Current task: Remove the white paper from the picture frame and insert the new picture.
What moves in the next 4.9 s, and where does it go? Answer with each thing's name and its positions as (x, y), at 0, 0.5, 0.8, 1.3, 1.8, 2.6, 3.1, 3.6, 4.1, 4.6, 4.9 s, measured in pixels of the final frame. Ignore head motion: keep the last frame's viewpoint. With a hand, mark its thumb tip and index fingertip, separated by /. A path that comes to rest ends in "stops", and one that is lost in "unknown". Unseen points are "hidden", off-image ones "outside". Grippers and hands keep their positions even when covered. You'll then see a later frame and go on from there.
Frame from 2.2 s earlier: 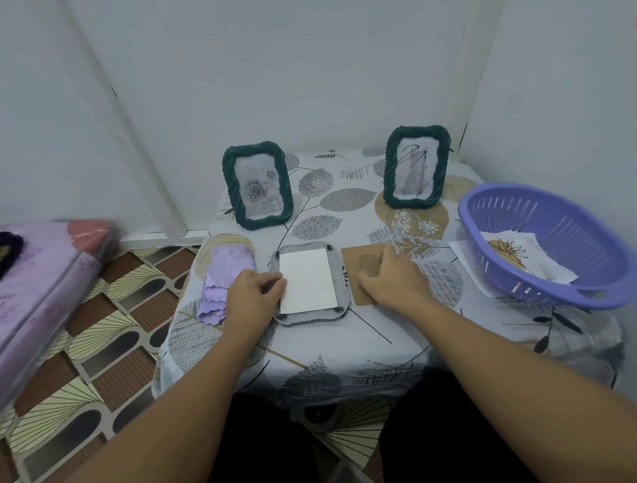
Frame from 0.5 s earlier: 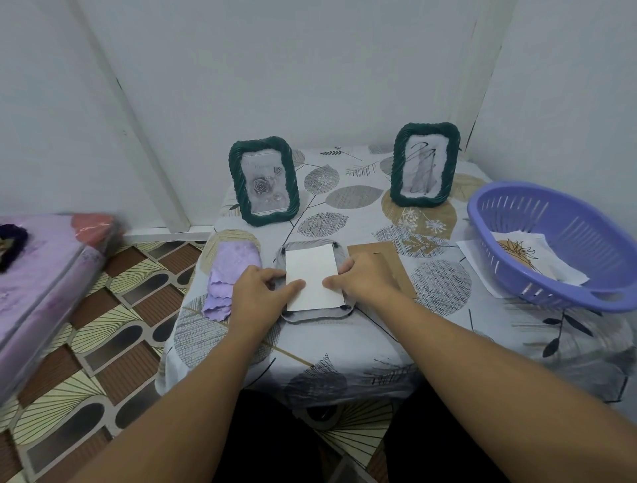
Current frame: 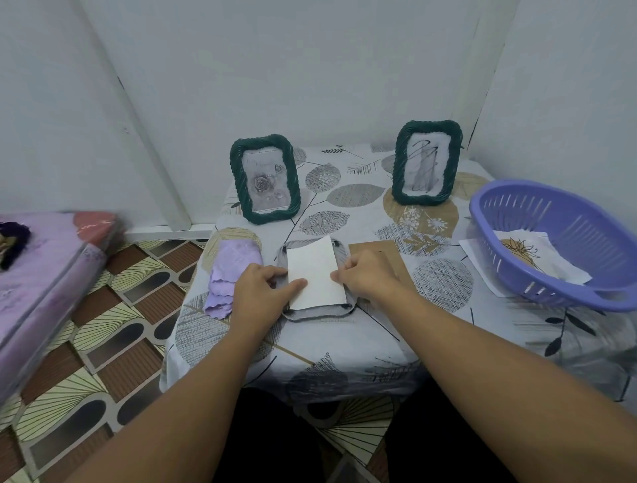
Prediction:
white paper: (316, 274) (316, 275) (315, 274) (317, 267) (338, 244) (388, 234) (450, 249) (503, 259) (502, 273) (483, 265) (483, 265)
left hand: (302, 276)/(287, 268) (301, 277)/(286, 267) (301, 276)/(286, 267) (299, 269)/(284, 266) (288, 251)/(290, 254) (366, 239)/(363, 245) (423, 250)/(422, 254) (474, 264)/(472, 260) (473, 272)/(475, 270) (467, 209)/(461, 222) (497, 219)/(477, 221)
right hand: (330, 274)/(344, 283) (334, 273)/(344, 278) (334, 273)/(341, 278) (342, 264)/(344, 267) (361, 241)/(363, 244) (451, 212)/(465, 198) (508, 254)/(503, 235) (519, 242)/(514, 227) (511, 251)/(506, 231) (526, 221)/(525, 229) (535, 254)/(551, 239)

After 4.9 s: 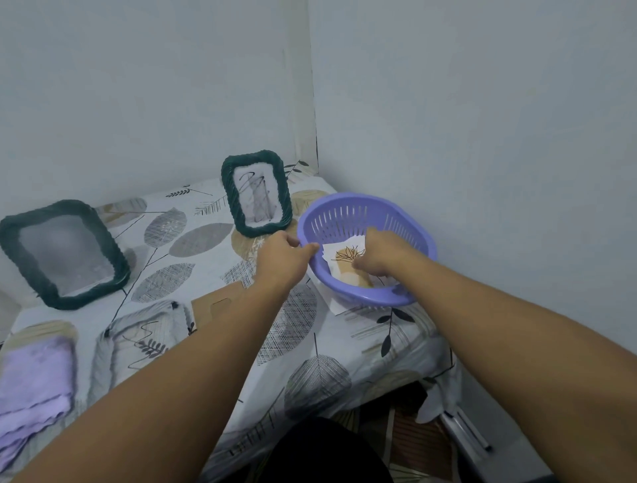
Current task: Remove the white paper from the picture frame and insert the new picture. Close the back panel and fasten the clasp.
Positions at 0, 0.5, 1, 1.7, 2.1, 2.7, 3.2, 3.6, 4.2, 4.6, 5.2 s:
orange plant picture: (350, 263) (353, 262) (340, 221) (190, 266) (79, 318) (120, 348) (135, 354) (138, 358) (141, 360) (137, 361) (121, 359)
brown cardboard back panel: (219, 306) (219, 306) (219, 306) (219, 306) (219, 306) (219, 306) (219, 306) (219, 306) (219, 306) (219, 306) (226, 323)
left hand: (315, 240)/(301, 246) (318, 243)/(300, 253) (315, 242)/(302, 256) (162, 238)/(177, 252) (79, 314)/(77, 329) (88, 332)/(90, 334) (112, 346)/(96, 337) (118, 357)/(102, 339) (122, 359)/(115, 353) (116, 355)/(114, 351) (197, 313)/(191, 318)
right hand: (359, 261)/(370, 242) (357, 276)/(387, 235) (343, 222)/(343, 227) (191, 251)/(201, 259) (80, 335)/(105, 317) (149, 329)/(152, 311) (161, 331)/(170, 322) (159, 340)/(172, 328) (160, 347)/(163, 331) (159, 335)/(163, 326) (232, 297)/(252, 281)

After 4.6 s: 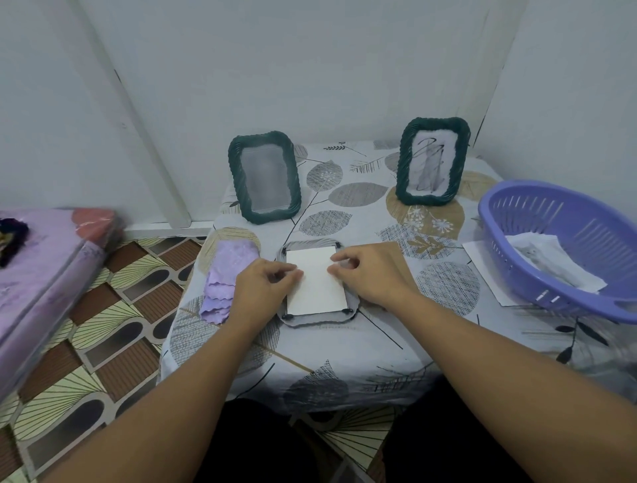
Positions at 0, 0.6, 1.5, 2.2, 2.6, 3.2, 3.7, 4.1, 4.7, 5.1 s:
brown cardboard back panel: (387, 270) (389, 275) (388, 256) (315, 267) (314, 273) (318, 270) (316, 275) (312, 277) stops
left hand: (298, 270)/(295, 266) (368, 257)/(355, 261) (363, 252)/(365, 254) (293, 262)/(291, 267) (291, 265)/(289, 267) (278, 262)/(275, 284) (284, 272)/(272, 295) (289, 276)/(286, 285) (293, 282)/(285, 285) (301, 276)/(286, 271)
right hand: (332, 266)/(334, 259) (399, 253)/(415, 245) (407, 248)/(401, 244) (325, 259)/(334, 253) (327, 263)/(338, 258) (338, 251)/(333, 256) (335, 255)/(331, 263) (329, 259)/(331, 267) (329, 264)/(344, 270) (329, 263)/(341, 264)

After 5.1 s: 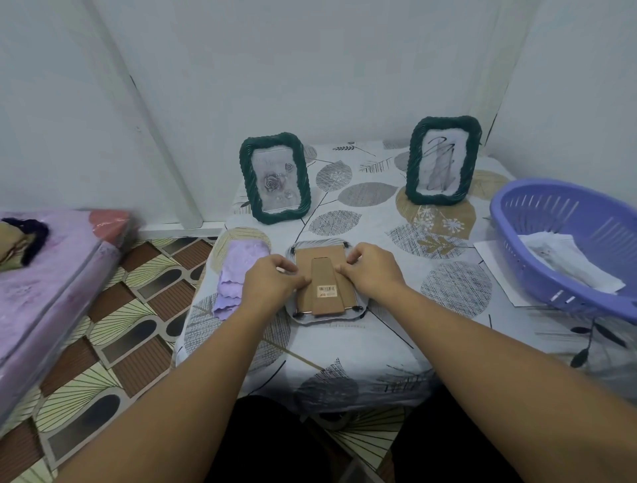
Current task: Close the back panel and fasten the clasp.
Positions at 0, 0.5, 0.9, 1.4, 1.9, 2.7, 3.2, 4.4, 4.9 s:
left hand: (311, 275)/(297, 271) (298, 264)/(291, 263) (306, 258)/(290, 253) (309, 259)/(291, 250) (308, 259)/(290, 254) (308, 259)/(292, 251) (309, 258)/(298, 250) (306, 316)/(305, 307) (302, 315)/(301, 315)
right hand: (339, 263)/(351, 263) (335, 259)/(333, 243) (333, 261)/(348, 249) (332, 261)/(347, 248) (333, 261)/(347, 246) (334, 261)/(347, 246) (334, 261)/(340, 248) (351, 311)/(349, 296) (349, 310)/(353, 303)

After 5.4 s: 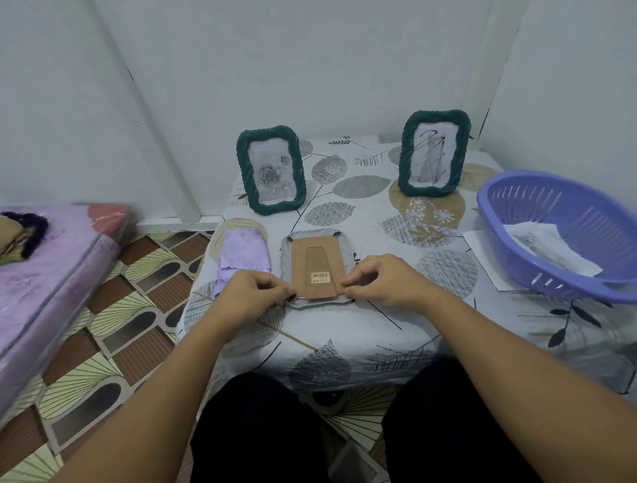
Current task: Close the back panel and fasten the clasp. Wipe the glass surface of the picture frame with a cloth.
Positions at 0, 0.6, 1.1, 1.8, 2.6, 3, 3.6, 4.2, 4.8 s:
gray picture frame: (317, 268) (317, 268) (317, 268) (322, 254) (332, 251) (334, 250) (339, 271) stops
orange plant picture: hidden hidden hidden hidden (336, 242) (336, 242) (340, 263) (342, 269) (342, 269)
brown cardboard back panel: (317, 267) (317, 267) (317, 267) (322, 254) hidden hidden hidden hidden hidden
lilac cloth: (243, 259) (243, 259) (243, 259) (243, 259) (243, 259) (243, 259) (243, 259) (247, 255) (326, 240)
left hand: (293, 290)/(292, 294) (297, 300)/(294, 300) (291, 277)/(290, 281) (282, 255)/(300, 250) (302, 240)/(319, 232) (297, 256)/(297, 255) (301, 262)/(300, 258) (243, 258)/(223, 252) (318, 236)/(308, 225)
right hand: (346, 293)/(345, 287) (349, 293)/(350, 291) (342, 269)/(346, 277) (324, 232)/(326, 254) (352, 227)/(340, 235) (364, 242)/(353, 243) (361, 268)/(373, 260) (361, 251)/(368, 253) (330, 220)/(329, 234)

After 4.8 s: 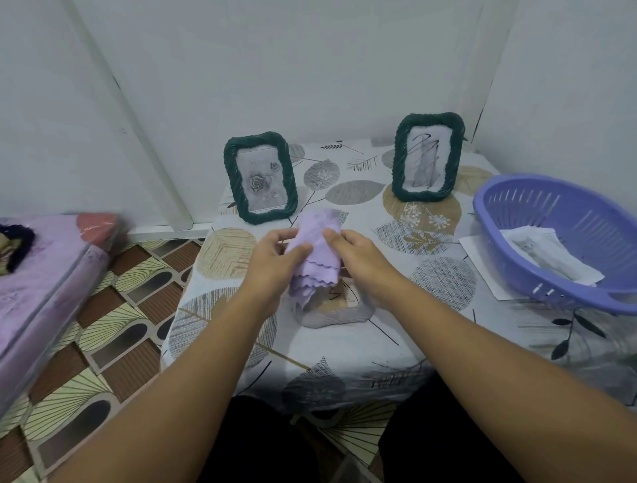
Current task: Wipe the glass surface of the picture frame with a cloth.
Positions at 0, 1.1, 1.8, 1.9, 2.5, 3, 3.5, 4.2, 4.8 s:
gray picture frame: (331, 289) (334, 280) (325, 251) (327, 250) (331, 249) (333, 241) (334, 241) stops
orange plant picture: (333, 295) (330, 274) (324, 248) (324, 247) (325, 250) (328, 240) stops
lilac cloth: (316, 255) (363, 262) (333, 221) (333, 222) (336, 222) (343, 215) (342, 212) (339, 218) (340, 207)
left hand: (309, 248)/(299, 235) (308, 260)/(300, 264) (305, 249)/(302, 234) (307, 250)/(305, 235) (312, 249)/(311, 234) (310, 241)/(311, 226) (310, 242)/(312, 225) (312, 243)/(314, 225) (316, 240)/(317, 220)
right hand: (321, 231)/(321, 244) (377, 250)/(372, 243) (346, 235)/(339, 205) (341, 236)/(338, 207) (335, 232)/(334, 213) (348, 224)/(342, 201) (345, 215)/(340, 209) (338, 228)/(339, 224) (338, 213)/(340, 209)

